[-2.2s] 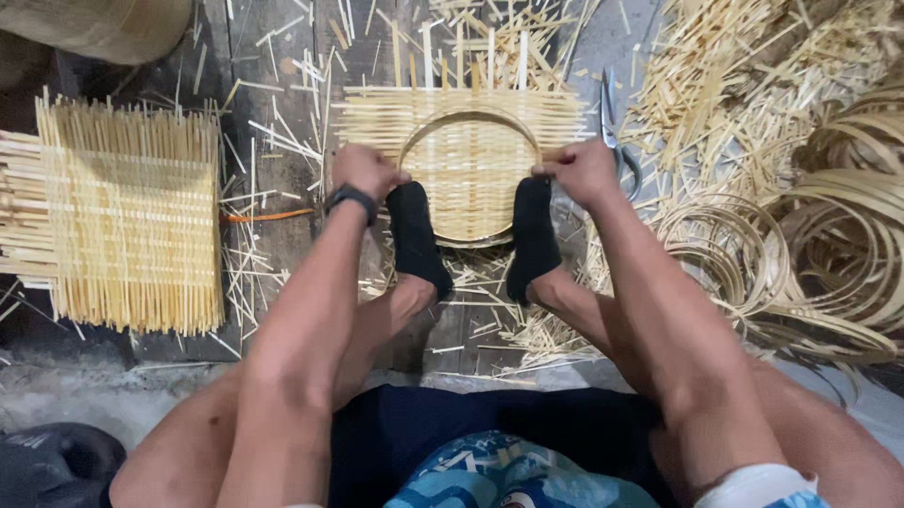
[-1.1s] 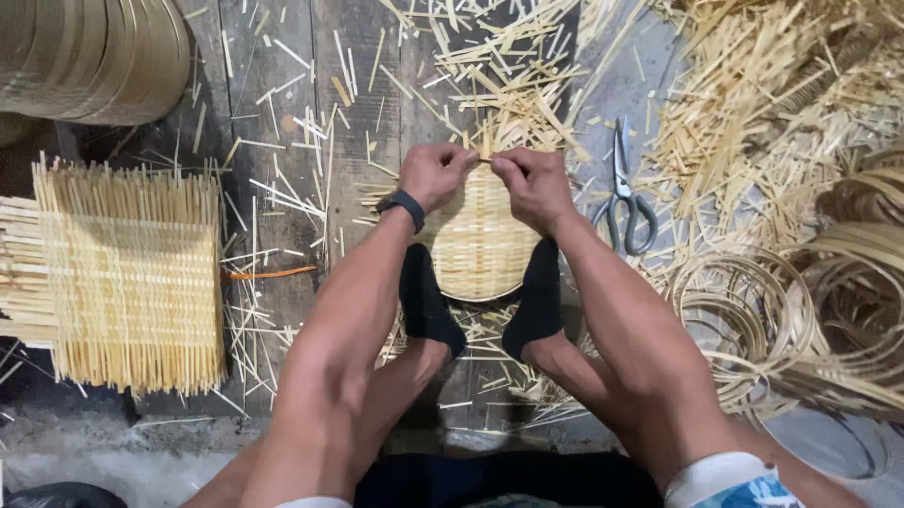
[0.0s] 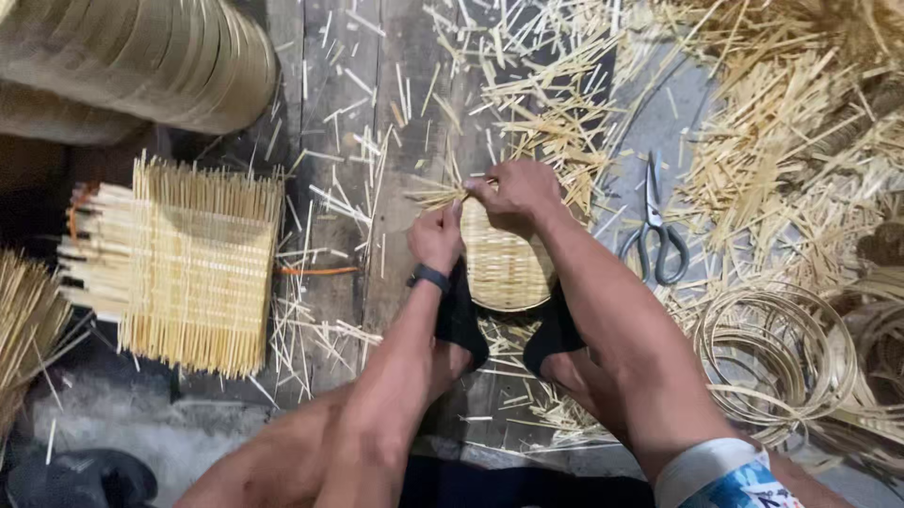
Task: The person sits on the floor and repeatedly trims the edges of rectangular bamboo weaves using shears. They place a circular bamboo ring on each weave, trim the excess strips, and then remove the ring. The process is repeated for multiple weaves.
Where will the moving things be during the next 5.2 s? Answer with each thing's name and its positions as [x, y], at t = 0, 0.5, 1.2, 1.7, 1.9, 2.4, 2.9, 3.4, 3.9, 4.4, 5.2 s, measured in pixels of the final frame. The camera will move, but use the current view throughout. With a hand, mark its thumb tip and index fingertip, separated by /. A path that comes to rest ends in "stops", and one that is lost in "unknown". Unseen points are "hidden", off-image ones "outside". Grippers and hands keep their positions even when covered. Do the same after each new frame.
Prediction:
large metal shears: [654, 226] [654, 226] [627, 227] [722, 263] [564, 265] [585, 253] [590, 241] [603, 238] [588, 235] [571, 222] [579, 227]
round wooden mold with handle: hidden hidden [491, 227] [498, 223] [496, 221] [506, 235] [511, 244] [518, 248] [519, 256] [518, 262] [506, 262]
woven bamboo mat: [504, 251] [506, 246] [496, 232] [500, 233] [498, 231] [509, 241] [510, 251] [515, 253] [514, 257] [514, 263] [507, 259]
thin bamboo ring: [506, 250] [505, 246] [496, 232] [498, 228] [496, 226] [507, 238] [511, 248] [517, 251] [517, 258] [517, 263] [507, 260]
left hand: [457, 206]/[450, 215] [501, 207]/[495, 168] [472, 227]/[441, 201] [505, 248]/[508, 198] [505, 245]/[510, 197] [546, 238]/[494, 199] [545, 264]/[516, 210] [533, 290]/[544, 233] [551, 274]/[502, 223] [548, 289]/[524, 229] [512, 296]/[530, 236]
right hand: [469, 186]/[493, 188] [642, 194]/[656, 182] [618, 266]/[646, 245] [651, 275]/[651, 273] [543, 281]/[549, 299] [584, 275]/[617, 262] [607, 250]/[626, 240] [612, 248]/[633, 237] [607, 251]/[627, 230] [594, 244]/[614, 223] [600, 241]/[622, 227]

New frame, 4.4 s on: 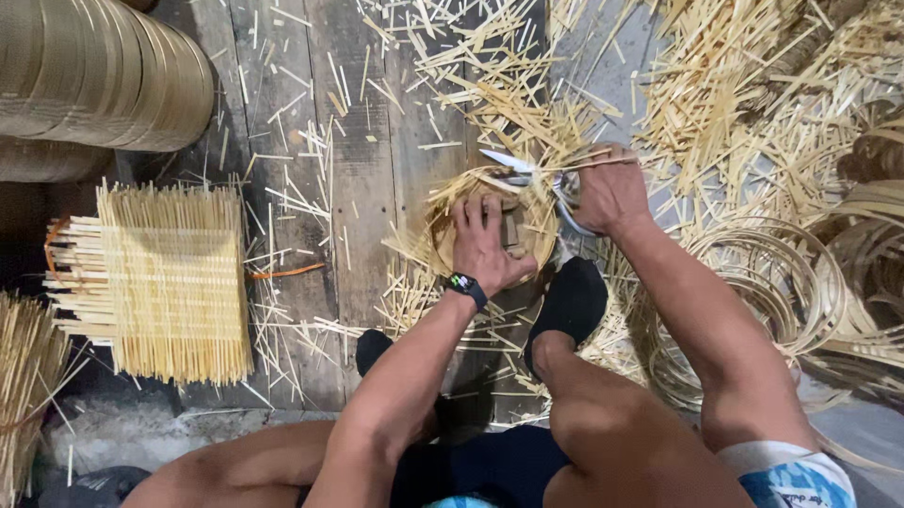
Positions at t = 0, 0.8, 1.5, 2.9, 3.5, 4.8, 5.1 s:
large metal shears: [548, 179] [558, 183] [558, 181] [582, 233] [554, 195] [545, 187] [573, 197]
round wooden mold with handle: [493, 227] [482, 229] [474, 226] [467, 213] [484, 226] [477, 232] [475, 222]
woven bamboo mat: [489, 229] [482, 226] [474, 223] [469, 212] [484, 226] [477, 232] [475, 222]
thin bamboo ring: [492, 229] [482, 227] [474, 224] [468, 213] [484, 226] [477, 232] [475, 222]
left hand: [528, 250]/[493, 193] [494, 263]/[501, 199] [483, 265]/[501, 200] [500, 237]/[428, 188] [500, 263]/[463, 181] [468, 276]/[513, 221] [499, 240]/[495, 176]
right hand: [576, 198]/[596, 173] [584, 194]/[605, 176] [577, 182]/[586, 168] [582, 251]/[623, 236] [569, 206]/[604, 177] [580, 196]/[594, 178] [601, 214]/[610, 204]

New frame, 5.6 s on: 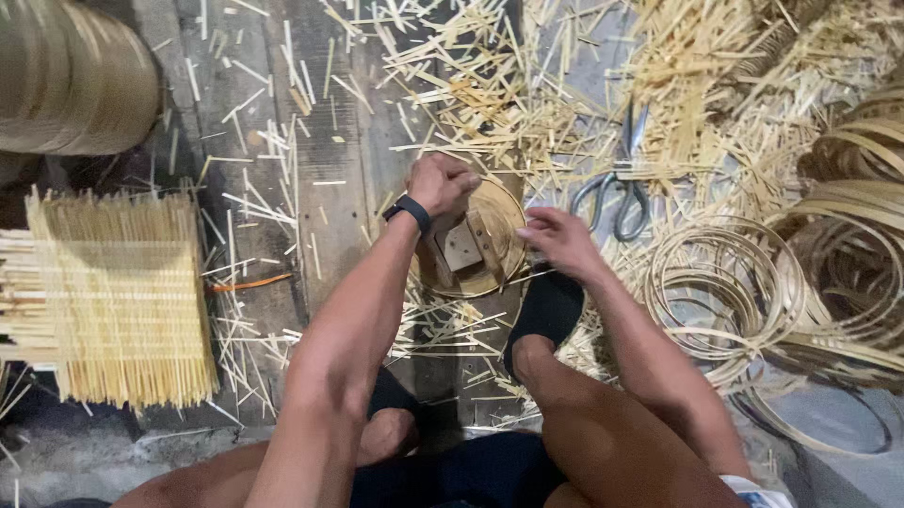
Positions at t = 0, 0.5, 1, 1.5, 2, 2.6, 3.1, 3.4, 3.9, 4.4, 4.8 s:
round wooden mold with handle: [466, 237] [466, 233] [466, 234] [464, 207] [491, 202] [503, 226] [481, 210] [473, 212] [470, 205] [455, 193] [438, 203]
woven bamboo mat: [466, 234] [466, 232] [467, 235] [465, 208] [476, 192] [431, 213] hidden hidden hidden hidden hidden
thin bamboo ring: [466, 234] [466, 232] [467, 235] [465, 208] [479, 192] [430, 211] hidden hidden hidden hidden hidden
woven bamboo mat: [120, 298] [120, 298] [120, 298] [120, 298] [120, 298] [120, 298] [120, 298] [110, 290] [120, 288] [214, 270] [254, 184]
stack of woven bamboo mats: [116, 302] [116, 302] [116, 302] [116, 302] [116, 302] [116, 302] [116, 302] [116, 302] [116, 302] [191, 294] [208, 278]
left hand: [477, 179]/[473, 174] [421, 165]/[416, 165] [411, 210]/[402, 213] [436, 248]/[442, 247] [470, 212]/[459, 186] [373, 194]/[373, 196] [317, 185]/[285, 172] [203, 290]/[150, 289] [216, 305]/[193, 304] [251, 312]/[253, 298] [217, 298]/[221, 295]
right hand: [524, 235]/[531, 217] [517, 242]/[521, 241] [521, 238]/[525, 244] [503, 245]/[501, 253] [481, 252]/[532, 193] [523, 246]/[533, 197] [517, 218]/[500, 185] [517, 210]/[501, 177] [524, 238]/[515, 226] [521, 226]/[515, 226] [545, 203]/[523, 204]

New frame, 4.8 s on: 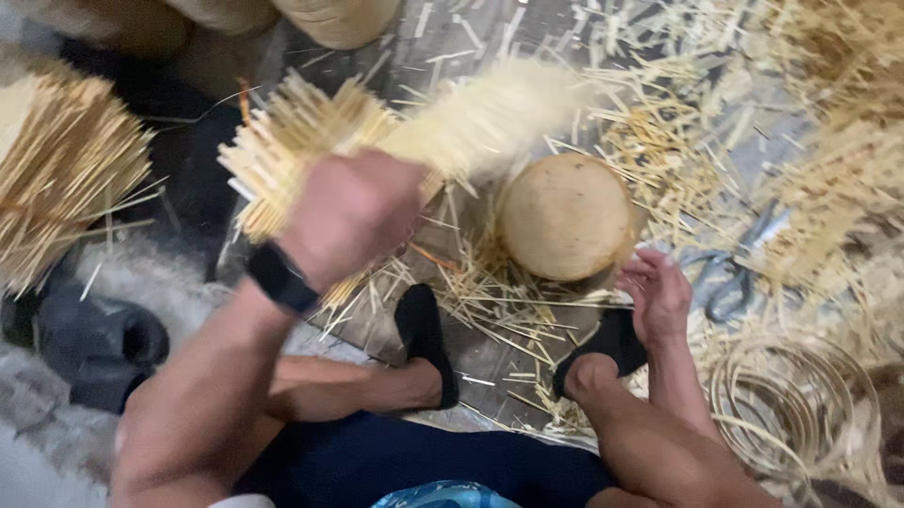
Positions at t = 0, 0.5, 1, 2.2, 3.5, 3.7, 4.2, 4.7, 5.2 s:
woven bamboo mat: [473, 124] [578, 220] [586, 209] [587, 220] stops
thin bamboo ring: hidden hidden hidden [807, 332] [651, 312] [624, 296] [585, 224] [572, 210] [573, 214]
left hand: [395, 198]/[396, 197] [523, 293]/[528, 285] [533, 262]/[583, 234] [756, 257]/[792, 205] [598, 167]/[595, 203] [598, 166]/[565, 190] [523, 185]/[523, 177] [511, 189]/[505, 178] [511, 190]/[504, 184]
right hand: [668, 258]/[642, 251] [632, 261]/[638, 246] [626, 259]/[629, 250] outside [870, 287]/[793, 312] [800, 270]/[753, 307] [656, 240]/[666, 234] [636, 233]/[647, 229] [639, 235]/[651, 231]

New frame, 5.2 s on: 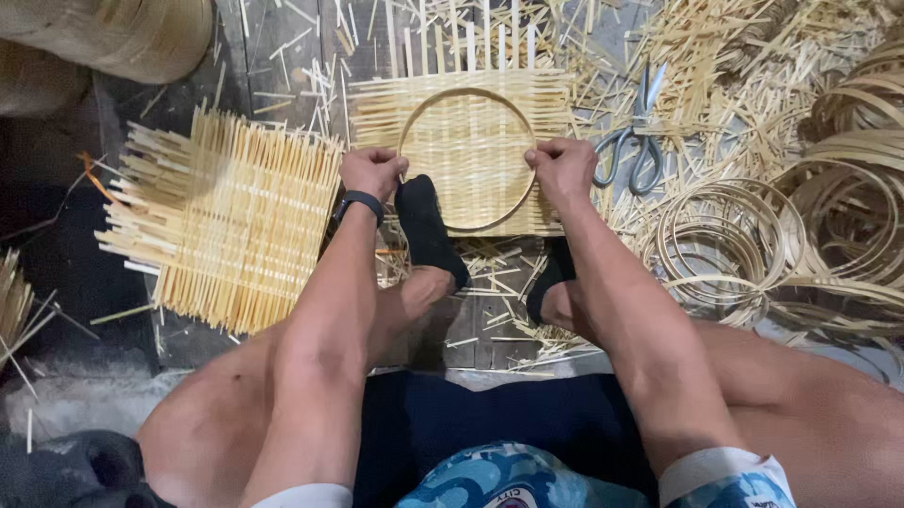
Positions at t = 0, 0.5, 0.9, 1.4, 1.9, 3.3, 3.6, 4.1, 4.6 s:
large metal shears: [637, 130] [637, 130] [637, 130] [637, 130] [637, 130] [637, 130] [603, 142] [597, 173] [629, 106]
woven bamboo mat: [466, 150] [466, 150] [460, 130] [472, 115] [477, 138] [513, 94] [458, 149] [453, 132] [455, 135]
thin bamboo ring: [468, 159] [469, 162] [471, 163] [475, 147] [479, 156] [503, 113] [455, 156] [450, 146] [449, 151]
left hand: [401, 160]/[393, 158] [402, 159]/[395, 149] [439, 112]/[436, 92] [466, 84]/[466, 77] [468, 82]/[458, 101] [478, 137]/[455, 117] [423, 203]/[428, 193] [476, 164]/[425, 106] [461, 180]/[463, 106]
right hand: [530, 154]/[539, 146] [531, 162]/[541, 156] [470, 203]/[490, 150] [442, 212]/[441, 171] [490, 88]/[485, 87] [698, 132]/[710, 132] [580, 183]/[613, 174] [575, 208]/[584, 205] [578, 142]/[582, 138]

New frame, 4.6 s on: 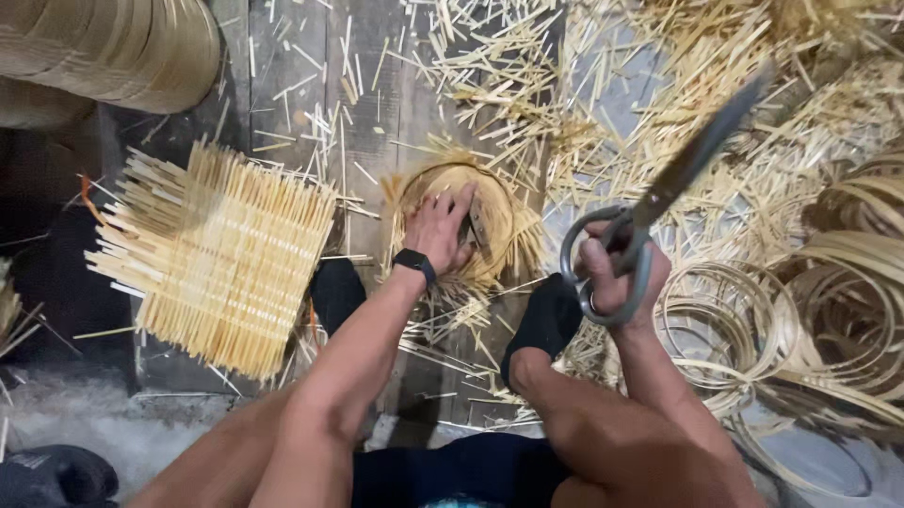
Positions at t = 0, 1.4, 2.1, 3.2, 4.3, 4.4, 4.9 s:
large metal shears: [646, 214] [551, 211] [539, 198] [549, 207] [554, 208] [549, 206] [538, 204]
round wooden mold with handle: [458, 219] [471, 231] [465, 234] [473, 235] [463, 236] [464, 237] [468, 247]
woven bamboo mat: [460, 222] [466, 235] [461, 237] [468, 238] [463, 236] [464, 237] [468, 243]
thin bamboo ring: [458, 222] [469, 235] [463, 237] [472, 238] [463, 236] [464, 237] [468, 245]
left hand: [469, 249]/[474, 178] [482, 259]/[457, 185] [457, 279]/[484, 198] [475, 276]/[462, 206] [485, 267]/[445, 196] [481, 272]/[447, 198] [468, 294]/[483, 213]
right hand: [588, 247]/[594, 237] [559, 228]/[590, 219] [545, 229]/[582, 202] [554, 231]/[587, 210] [568, 214]/[575, 214] [575, 219]/[572, 210] [574, 216]/[586, 198]

